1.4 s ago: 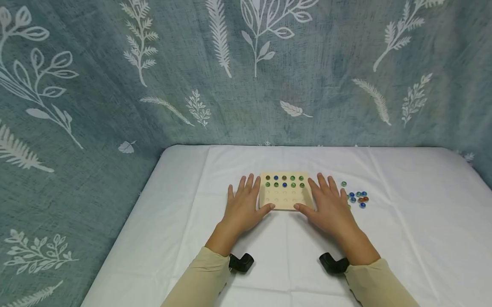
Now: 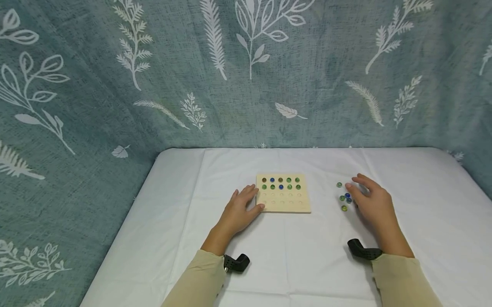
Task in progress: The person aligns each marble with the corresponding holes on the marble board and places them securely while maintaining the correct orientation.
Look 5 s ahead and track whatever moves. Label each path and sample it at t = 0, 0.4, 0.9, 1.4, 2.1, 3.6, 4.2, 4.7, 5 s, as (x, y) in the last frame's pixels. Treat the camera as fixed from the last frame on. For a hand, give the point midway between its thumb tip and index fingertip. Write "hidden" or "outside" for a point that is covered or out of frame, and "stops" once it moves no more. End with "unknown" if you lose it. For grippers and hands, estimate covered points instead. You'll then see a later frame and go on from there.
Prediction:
green glass marble: (339, 184) (339, 184) (339, 184) (339, 185) (339, 184) (268, 188) (265, 194) stops
right hand: (353, 179) (351, 181) (341, 180) (342, 183) (341, 181) (272, 188) (268, 193) (269, 193) (277, 186)

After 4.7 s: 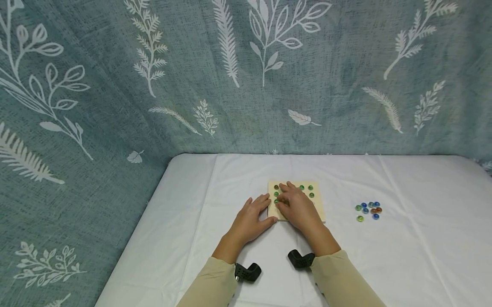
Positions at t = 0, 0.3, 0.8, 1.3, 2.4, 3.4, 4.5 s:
green glass marble: (358, 208) (358, 208) (358, 208) (358, 208) (357, 205) (322, 193) (277, 208)
right hand: (281, 200) (289, 194) (333, 188) (360, 202) (356, 203) (324, 192) (280, 208)

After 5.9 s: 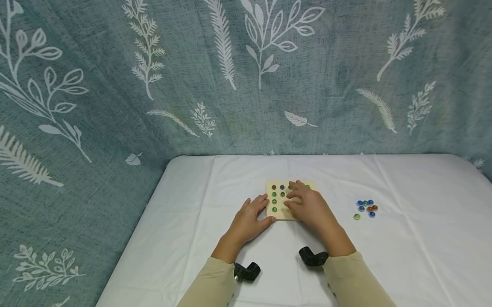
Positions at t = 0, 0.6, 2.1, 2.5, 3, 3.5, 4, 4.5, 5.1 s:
dark blue glass marble: (360, 203) (360, 203) (360, 203) (359, 203) (355, 203) (352, 202) stops
right hand: (290, 198) (336, 185) (363, 198) (360, 197) (358, 198) (355, 198) stops

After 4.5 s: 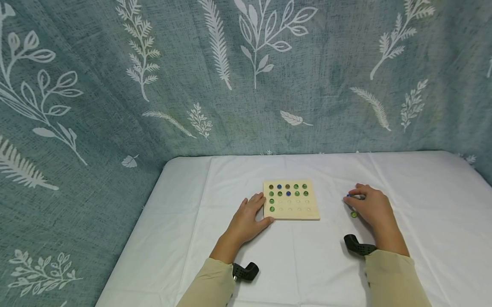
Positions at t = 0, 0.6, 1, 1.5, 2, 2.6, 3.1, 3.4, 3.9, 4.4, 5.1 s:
dark blue glass marble: (346, 198) (347, 197) (336, 191) (296, 194) (281, 198) stops
right hand: (348, 194) (347, 195) (337, 190) (298, 194) (283, 198) (282, 200) (284, 199) (292, 192) (328, 183) (355, 186) (353, 195)

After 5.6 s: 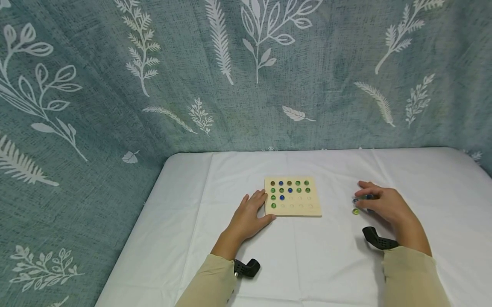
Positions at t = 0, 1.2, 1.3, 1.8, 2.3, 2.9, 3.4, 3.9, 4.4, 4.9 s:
light blue glass marble: (355, 201) hidden hidden (354, 198) (337, 191) (292, 200) (283, 204) stops

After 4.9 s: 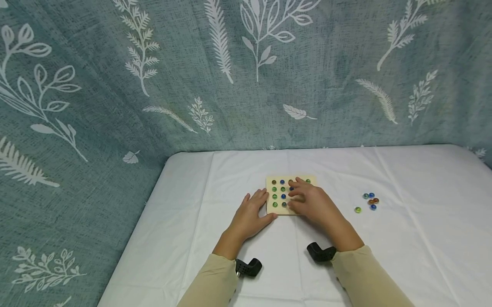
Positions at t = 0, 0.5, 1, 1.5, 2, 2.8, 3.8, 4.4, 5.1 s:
blue-green glass marble: (366, 196) (366, 196) (366, 196) (366, 196) (366, 197) (362, 197) (360, 195) (344, 182) (309, 188)
right hand: (293, 197) (324, 180) (355, 177) (365, 189) (366, 193) (365, 195) (362, 192) (346, 182) (312, 187)

